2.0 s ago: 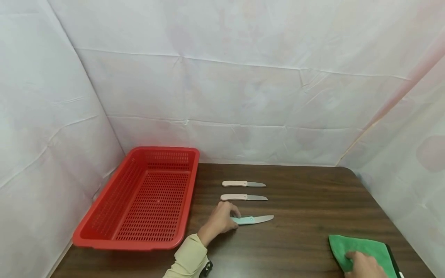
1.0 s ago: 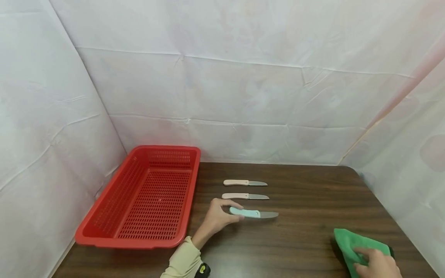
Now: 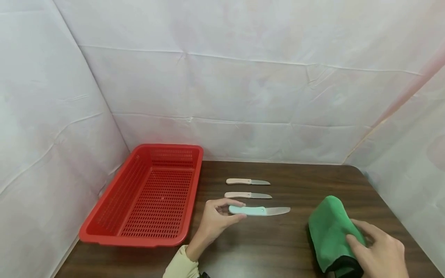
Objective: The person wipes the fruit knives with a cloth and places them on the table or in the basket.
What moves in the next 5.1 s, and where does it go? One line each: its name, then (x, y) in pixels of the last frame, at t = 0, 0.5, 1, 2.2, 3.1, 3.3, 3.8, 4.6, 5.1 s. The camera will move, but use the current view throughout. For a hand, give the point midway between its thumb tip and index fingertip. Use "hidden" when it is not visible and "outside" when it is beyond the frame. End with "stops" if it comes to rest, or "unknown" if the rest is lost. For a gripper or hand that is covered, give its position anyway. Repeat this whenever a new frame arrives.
mint-handled fruit knife: (259, 211) (263, 216) (263, 218) (257, 218) (264, 220) (264, 220) (264, 220) (258, 221) (258, 222)
green cloth: (334, 235) (316, 224) (293, 220) (300, 224) (296, 219) (292, 218) (291, 215) (300, 222) (303, 222)
left hand: (243, 212) (245, 218) (244, 219) (236, 220) (243, 223) (244, 223) (243, 223) (234, 225) (235, 226)
right hand: (351, 231) (330, 217) (295, 219) (303, 230) (301, 222) (294, 224) (288, 232) (300, 234) (305, 227)

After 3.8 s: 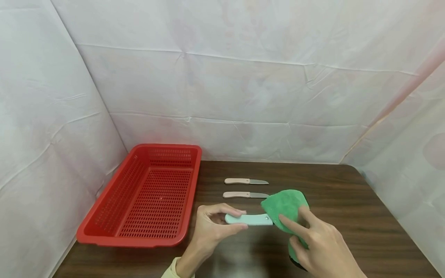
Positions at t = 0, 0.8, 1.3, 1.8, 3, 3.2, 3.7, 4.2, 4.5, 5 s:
green cloth: (289, 215) (298, 221) (301, 221) (304, 216) (292, 217) (294, 217) (299, 220) (297, 216) (287, 215) (287, 218)
left hand: (242, 223) (233, 225) (234, 226) (236, 226) (237, 225) (232, 228) (232, 228) (236, 229) (239, 230) (234, 230)
right hand: (286, 231) (298, 233) (303, 227) (308, 220) (292, 231) (296, 232) (299, 228) (298, 221) (285, 230) (289, 234)

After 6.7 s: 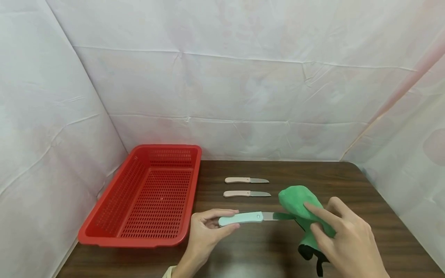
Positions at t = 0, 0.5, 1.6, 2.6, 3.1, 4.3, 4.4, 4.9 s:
green cloth: (307, 214) (288, 209) (297, 218) (283, 210) (283, 212) (296, 212) (295, 211) (283, 209)
left hand: (234, 222) (238, 224) (226, 225) (236, 226) (232, 227) (225, 227) (227, 228) (233, 226)
right hand: (311, 218) (280, 226) (302, 231) (286, 223) (286, 231) (298, 223) (298, 222) (287, 222)

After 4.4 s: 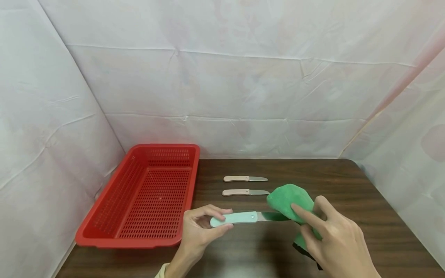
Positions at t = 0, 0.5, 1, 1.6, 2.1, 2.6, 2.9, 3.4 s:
green cloth: (294, 208) (282, 208) (282, 208) (289, 211) (290, 212) (286, 206) (280, 208) (286, 211)
right hand: (298, 220) (286, 220) (283, 230) (292, 229) (294, 226) (289, 220) (282, 227) (290, 228)

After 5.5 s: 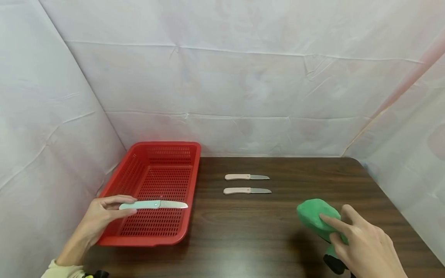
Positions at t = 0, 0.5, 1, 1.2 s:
mint-handled fruit knife: (154, 205) (154, 212) (151, 217) (148, 220)
left hand: (130, 207) (134, 210) (133, 220) (132, 220)

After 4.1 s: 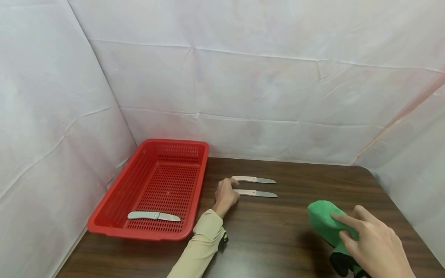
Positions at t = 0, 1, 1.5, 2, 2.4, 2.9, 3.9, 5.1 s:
green cloth: (332, 226) (335, 231) (336, 230) (336, 226) (332, 218) (311, 211) (286, 215) (295, 212)
pink-handled fruit knife: (254, 193) (254, 190) (257, 185) (265, 189) (267, 199) (262, 213) (258, 217) (255, 218)
left hand: (236, 191) (242, 191) (242, 188) (248, 193) (246, 199) (240, 213) (234, 220) (229, 221)
right hand: (339, 228) (343, 232) (345, 229) (347, 220) (345, 211) (320, 209) (290, 231) (299, 221)

